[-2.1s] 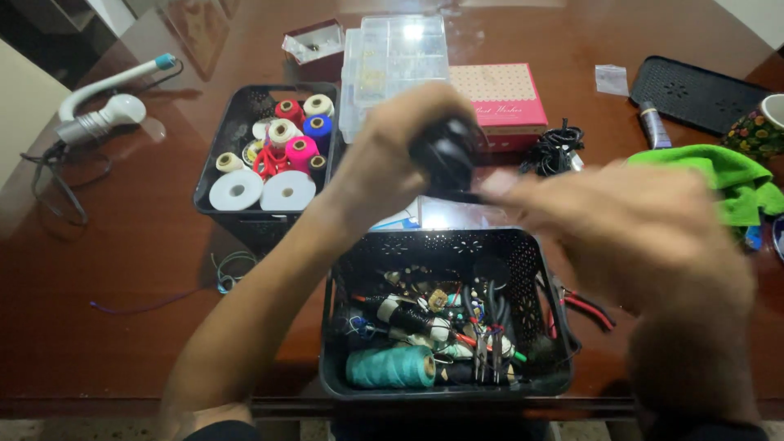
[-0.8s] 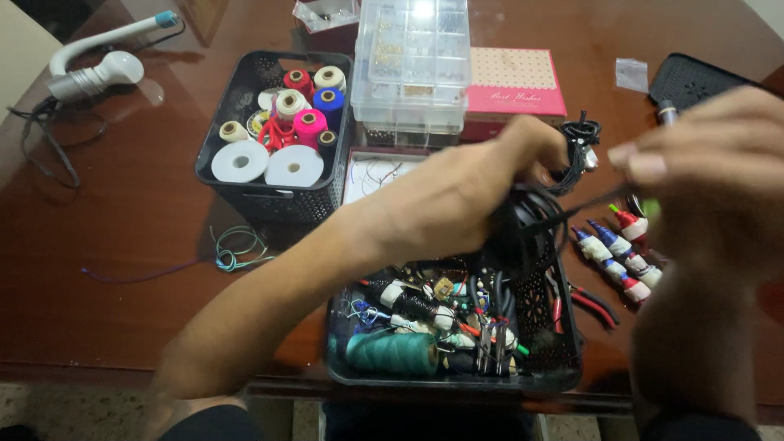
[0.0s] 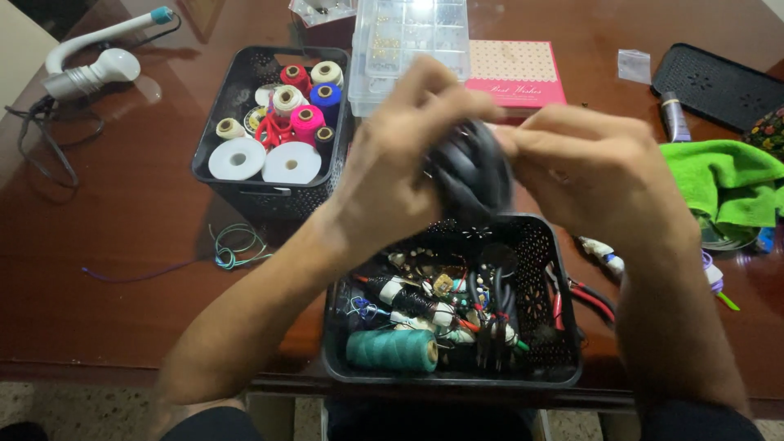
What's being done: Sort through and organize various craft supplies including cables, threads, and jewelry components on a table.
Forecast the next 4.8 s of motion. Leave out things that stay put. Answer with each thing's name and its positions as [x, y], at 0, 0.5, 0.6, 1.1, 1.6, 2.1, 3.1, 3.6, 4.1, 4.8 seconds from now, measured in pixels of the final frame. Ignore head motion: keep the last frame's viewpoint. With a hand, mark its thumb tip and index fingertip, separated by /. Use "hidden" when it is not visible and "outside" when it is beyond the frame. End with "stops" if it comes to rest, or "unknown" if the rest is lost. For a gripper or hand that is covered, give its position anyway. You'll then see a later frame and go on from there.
coiled flat black cord: [469, 169] [434, 108] [443, 98] [468, 104] [459, 99] [427, 85] [505, 104] [510, 129] [505, 143] [493, 163]
left hand: [491, 161]/[491, 114] [437, 107]/[435, 62] [433, 106]/[433, 61] [477, 141]/[456, 93] [466, 106]/[459, 84] [428, 75]/[431, 76] [513, 121]/[499, 107] [480, 119]/[509, 123] [487, 149]/[504, 145] [427, 52]/[447, 78]
right hand: [505, 155]/[494, 132] [491, 157]/[477, 137] [464, 174]/[480, 123] [498, 127]/[501, 110] [510, 121]/[504, 99] [508, 155]/[498, 136] [517, 129]/[528, 127] [527, 124]/[559, 109] [516, 142]/[537, 76] [476, 164]/[511, 148]

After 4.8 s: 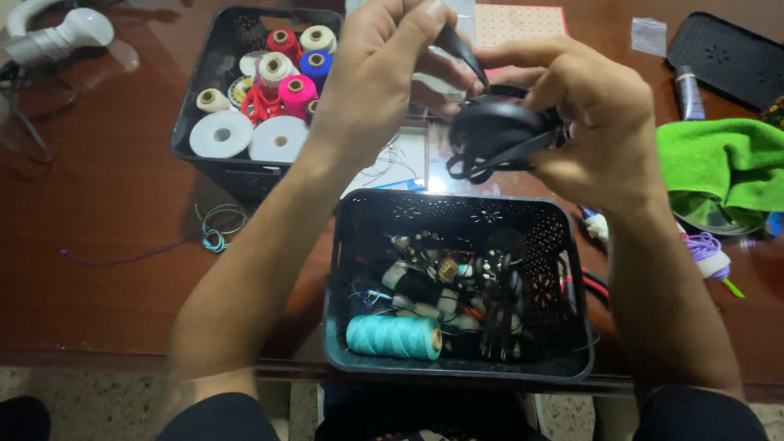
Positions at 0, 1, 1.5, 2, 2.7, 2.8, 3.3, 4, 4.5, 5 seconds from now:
coiled flat black cord: [503, 134] [564, 89] [568, 89] [570, 63] [557, 79] [550, 79] [519, 99] [522, 113] [526, 86] [486, 105]
left hand: [434, 3]/[454, 35] [552, 145]/[552, 79] [526, 116]/[537, 100] [546, 131]/[568, 91] [494, 88]/[496, 93] [485, 78]/[487, 95] [431, 28]/[444, 43] [495, 69]/[500, 62] [513, 118]/[509, 65] [462, 130]/[465, 82]
right hand: [485, 134]/[524, 117] [552, 70]/[605, 85] [547, 79]/[596, 88] [554, 73]/[583, 81] [536, 60]/[570, 51] [533, 64]/[569, 23] [500, 108]/[505, 72] [508, 131]/[513, 66] [510, 112]/[516, 52] [473, 129]/[487, 51]

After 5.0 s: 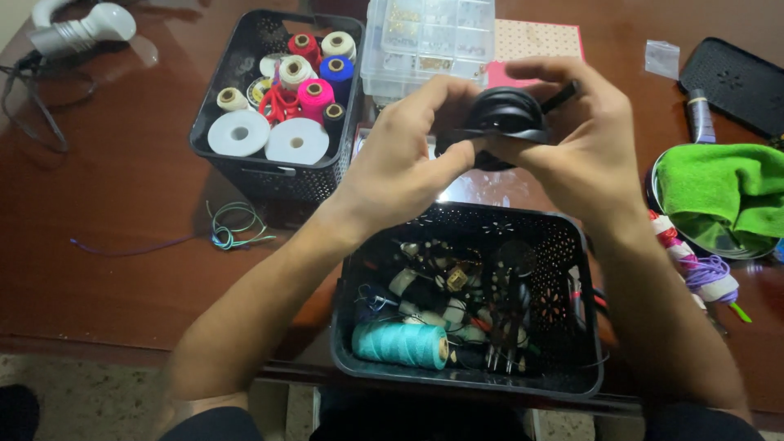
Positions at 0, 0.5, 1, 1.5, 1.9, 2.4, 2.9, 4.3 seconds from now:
coiled flat black cord: [505, 125] [517, 125] [524, 111] [542, 94] [523, 111] [523, 126] [524, 140] [584, 54]
left hand: [481, 148]/[486, 103] [472, 144]/[470, 93] [491, 127]/[499, 115] [514, 120]/[506, 110] [500, 117]/[508, 105] [500, 98]/[506, 97] [534, 88]/[526, 99] [636, 32]/[607, 8]
right hand: [491, 147]/[507, 75] [503, 142]/[536, 89] [523, 122]/[527, 71] [542, 115]/[530, 52] [521, 113]/[527, 48] [535, 110]/[592, 36] [532, 115]/[544, 101] [675, 36]/outside

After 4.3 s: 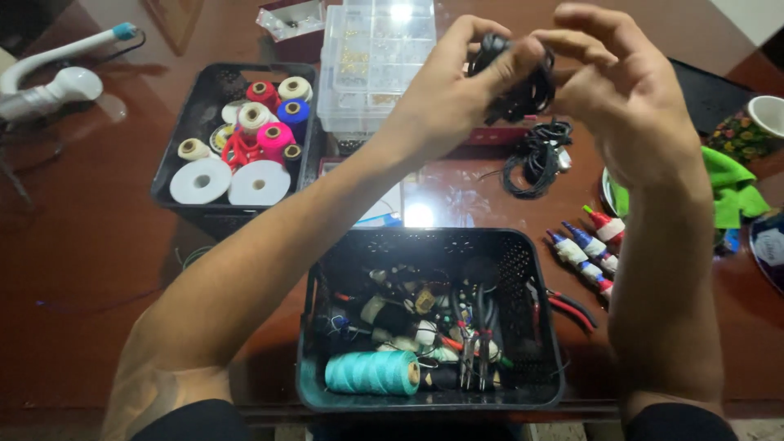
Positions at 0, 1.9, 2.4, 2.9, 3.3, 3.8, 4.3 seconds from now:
coiled flat black cord: [514, 77] [576, 133] stops
left hand: [539, 67]/[519, 42] [356, 285]/[345, 246] [354, 285]/[343, 250] [355, 287]/[344, 251] [369, 281]/[351, 249] [377, 265]/[354, 246] [381, 262]/[358, 247]

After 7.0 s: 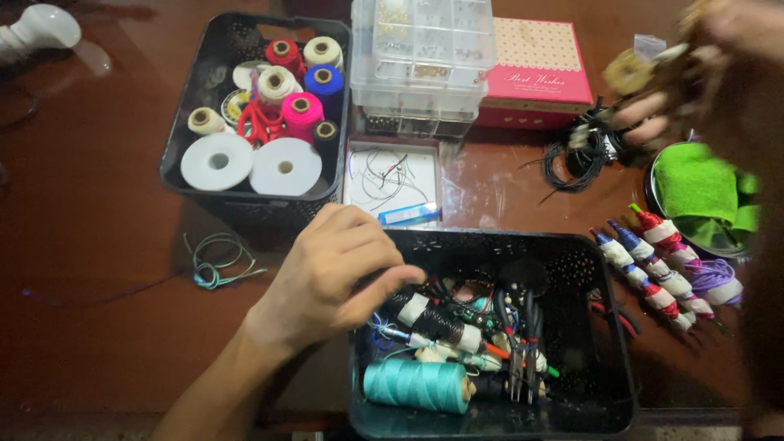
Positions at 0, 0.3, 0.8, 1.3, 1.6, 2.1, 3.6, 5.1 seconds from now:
beaded bracelet with square gold charms: [643, 86] [601, 113] [576, 94] [589, 89] [632, 68] [536, 19] [511, 55] [511, 55]
left hand: [415, 281]/[393, 272] [413, 277]/[397, 261] [408, 273]/[394, 256] [413, 278]/[397, 258] [414, 277]/[397, 259] [413, 278]/[398, 262] [420, 265]/[399, 256] [549, 337]/[561, 247]
right hand: [744, 30]/[698, 51] [666, 49]/[626, 73] [633, 48]/[571, 52] [602, 77]/[591, 56] [649, 48]/[640, 30] [529, 26]/[516, 19] [569, 285]/[547, 254] [772, 208]/[735, 158]

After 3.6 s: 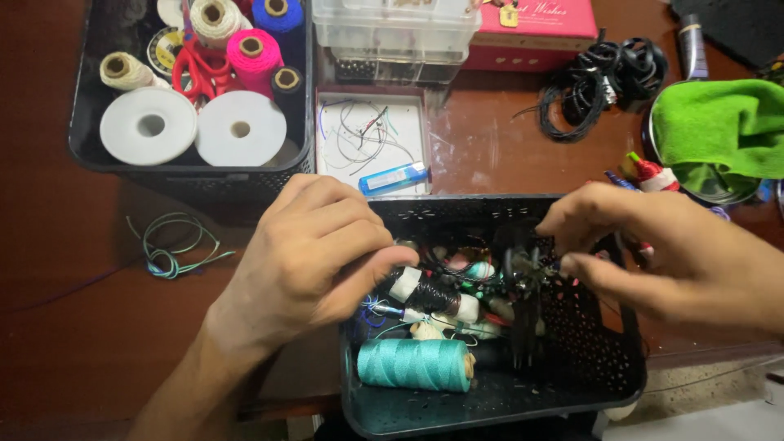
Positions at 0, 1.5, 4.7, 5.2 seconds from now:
cord bracelet with blue beads and gold charms: hidden [689, 233] outside outside
black and turquoise bead bracelet: [488, 292] [488, 292] [488, 292] [547, 159]
left hand: [409, 263]/[384, 254] [580, 375]/[596, 257] outside outside
right hand: [575, 270]/[550, 234] outside [593, 9]/[583, 2] [538, 146]/[529, 127]

